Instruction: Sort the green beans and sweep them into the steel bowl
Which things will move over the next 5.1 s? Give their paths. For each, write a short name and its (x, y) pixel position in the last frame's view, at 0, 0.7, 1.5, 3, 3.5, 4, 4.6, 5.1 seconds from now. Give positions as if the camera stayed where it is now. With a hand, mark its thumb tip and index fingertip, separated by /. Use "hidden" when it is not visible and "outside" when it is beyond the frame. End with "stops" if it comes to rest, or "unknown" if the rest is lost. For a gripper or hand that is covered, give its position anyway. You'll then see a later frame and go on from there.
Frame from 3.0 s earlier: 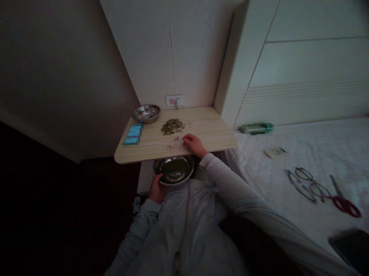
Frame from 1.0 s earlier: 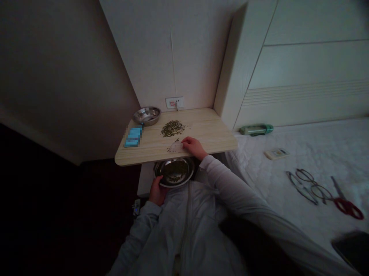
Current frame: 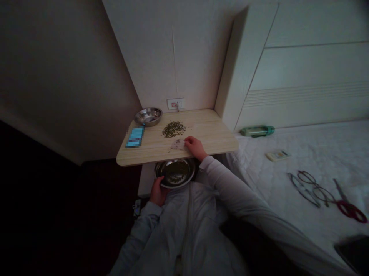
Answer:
right hand: (186, 143)/(184, 142) (185, 144)/(182, 143) (184, 145)/(181, 143) (183, 144)/(180, 141) (182, 145)/(179, 143) (182, 146)/(179, 145) stops

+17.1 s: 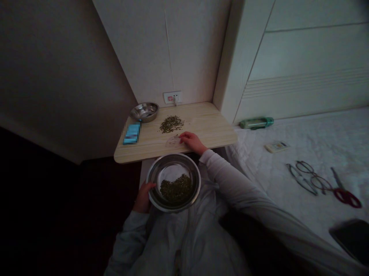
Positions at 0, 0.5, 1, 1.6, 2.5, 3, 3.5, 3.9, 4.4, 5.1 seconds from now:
steel bowl with green beans: (174, 182) (174, 180) (174, 178) (175, 174) (177, 174) (176, 173) stops
clear plastic scraper: (173, 141) (173, 141) (172, 142) (172, 142) (181, 132) (177, 134) (176, 137) (176, 138) (176, 137) (170, 140)
right hand: (182, 139)/(179, 139) (182, 139)/(179, 139) (181, 140)/(178, 140) (180, 141)/(177, 139) (189, 130)/(187, 128) (186, 133)/(184, 131) (184, 135)/(182, 134) (184, 137)/(182, 135) (184, 135)/(182, 134) (177, 138)/(174, 137)

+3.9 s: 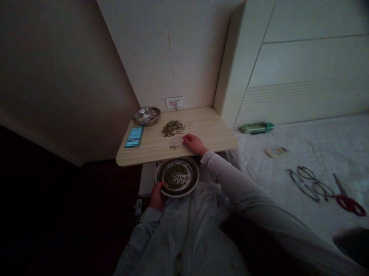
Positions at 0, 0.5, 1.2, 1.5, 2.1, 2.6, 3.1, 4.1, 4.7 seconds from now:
clear plastic scraper: (177, 142) (177, 141) (171, 144) (171, 144) (171, 145) (170, 147) (177, 142) stops
right hand: (185, 141)/(183, 139) (186, 139)/(183, 138) (178, 142)/(176, 141) (179, 143)/(176, 141) (179, 143)/(176, 142) (179, 145)/(176, 144) (185, 141)/(182, 141) stops

